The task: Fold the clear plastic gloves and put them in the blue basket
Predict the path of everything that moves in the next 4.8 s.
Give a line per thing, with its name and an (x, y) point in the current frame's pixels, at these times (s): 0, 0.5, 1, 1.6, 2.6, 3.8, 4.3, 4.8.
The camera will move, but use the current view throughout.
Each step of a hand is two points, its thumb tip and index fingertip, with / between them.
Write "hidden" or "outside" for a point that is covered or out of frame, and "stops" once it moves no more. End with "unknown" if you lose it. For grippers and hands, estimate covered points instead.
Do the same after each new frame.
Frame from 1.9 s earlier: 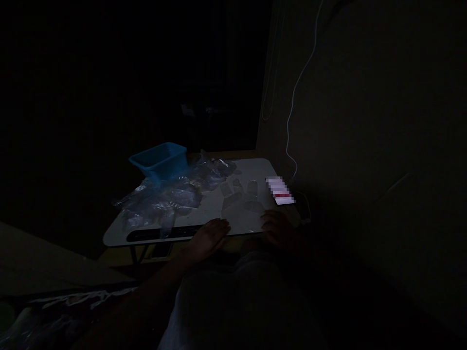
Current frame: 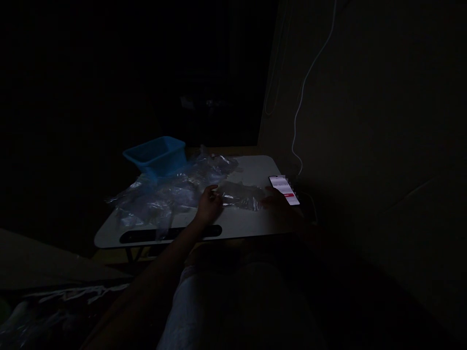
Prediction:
right hand: (262, 203)/(264, 188) (258, 202)/(260, 189) (257, 208)/(256, 192) (258, 208)/(257, 193) (259, 207)/(254, 201) (243, 226)/(240, 211) (254, 225)/(252, 209) (259, 225)/(257, 209)

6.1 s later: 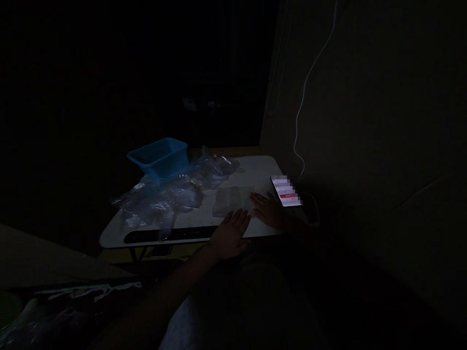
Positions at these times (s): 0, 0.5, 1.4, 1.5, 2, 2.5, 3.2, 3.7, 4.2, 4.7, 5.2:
left hand: (250, 243)/(251, 217) (250, 234)/(247, 211) (242, 215)/(227, 201) (242, 215)/(226, 201) (239, 217)/(224, 200) unknown
right hand: (253, 211)/(247, 200) (254, 208)/(256, 196) (251, 213)/(249, 200) (252, 211)/(252, 198) (240, 218)/(235, 204) (247, 210)/(244, 198) (234, 216)/(229, 204) (246, 200)/(243, 191) (235, 206)/(230, 196) (244, 196)/(241, 187) (232, 203)/(226, 194)

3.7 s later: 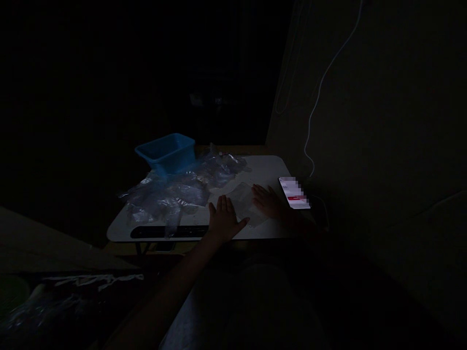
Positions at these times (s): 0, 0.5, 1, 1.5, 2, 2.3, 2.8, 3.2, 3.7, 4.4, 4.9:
right hand: (253, 200)/(250, 190) (241, 205)/(236, 195) (250, 195)/(247, 186) (238, 202)/(232, 193) (244, 193)/(242, 184) (236, 206)/(229, 197) (242, 194)/(239, 186) (237, 206)/(232, 197) (247, 196)/(243, 188) (253, 203)/(248, 194) (251, 213)/(244, 202)

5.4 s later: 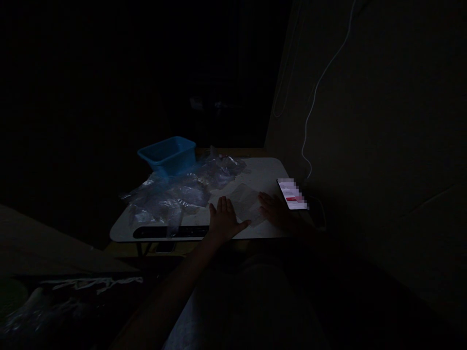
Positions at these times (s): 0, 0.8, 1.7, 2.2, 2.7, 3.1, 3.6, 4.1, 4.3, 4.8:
right hand: (260, 209)/(255, 198) (260, 228)/(253, 213) (266, 224)/(261, 210) (253, 225)/(250, 227) (259, 222)/(255, 224) (255, 221)/(252, 219) (266, 201)/(264, 203) (262, 192)/(265, 200) (259, 193)/(261, 199) unknown

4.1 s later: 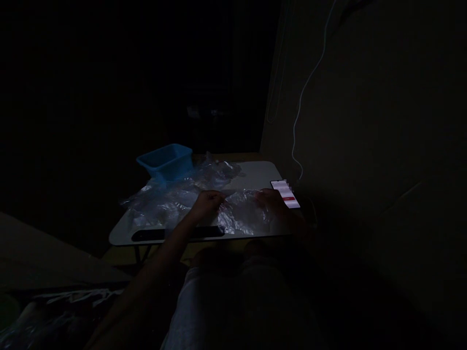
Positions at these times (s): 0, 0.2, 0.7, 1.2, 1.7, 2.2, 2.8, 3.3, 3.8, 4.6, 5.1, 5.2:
clear plastic glove: (243, 211) (241, 210) (242, 212) (242, 214) (243, 206) (242, 198) (240, 200) (240, 201) (241, 202) (241, 206) stops

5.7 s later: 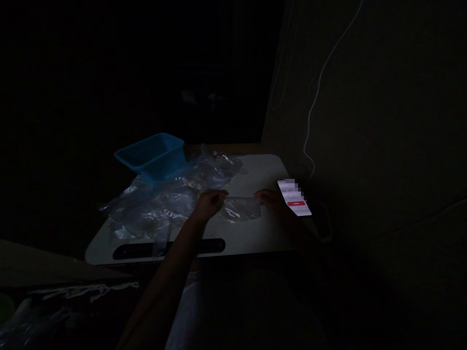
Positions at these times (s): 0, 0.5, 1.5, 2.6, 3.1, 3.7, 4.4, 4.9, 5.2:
left hand: (223, 198)/(227, 195) (221, 195)/(225, 192) (229, 205)/(230, 197) (240, 204)/(244, 192) (263, 213)/(256, 198) (259, 208)/(248, 198) (242, 207)/(231, 196) (240, 207)/(226, 196) (234, 207)/(225, 196)
right hand: (260, 196)/(255, 196) (259, 197)/(256, 199) (261, 195)/(258, 194) (259, 192)/(259, 187) stops

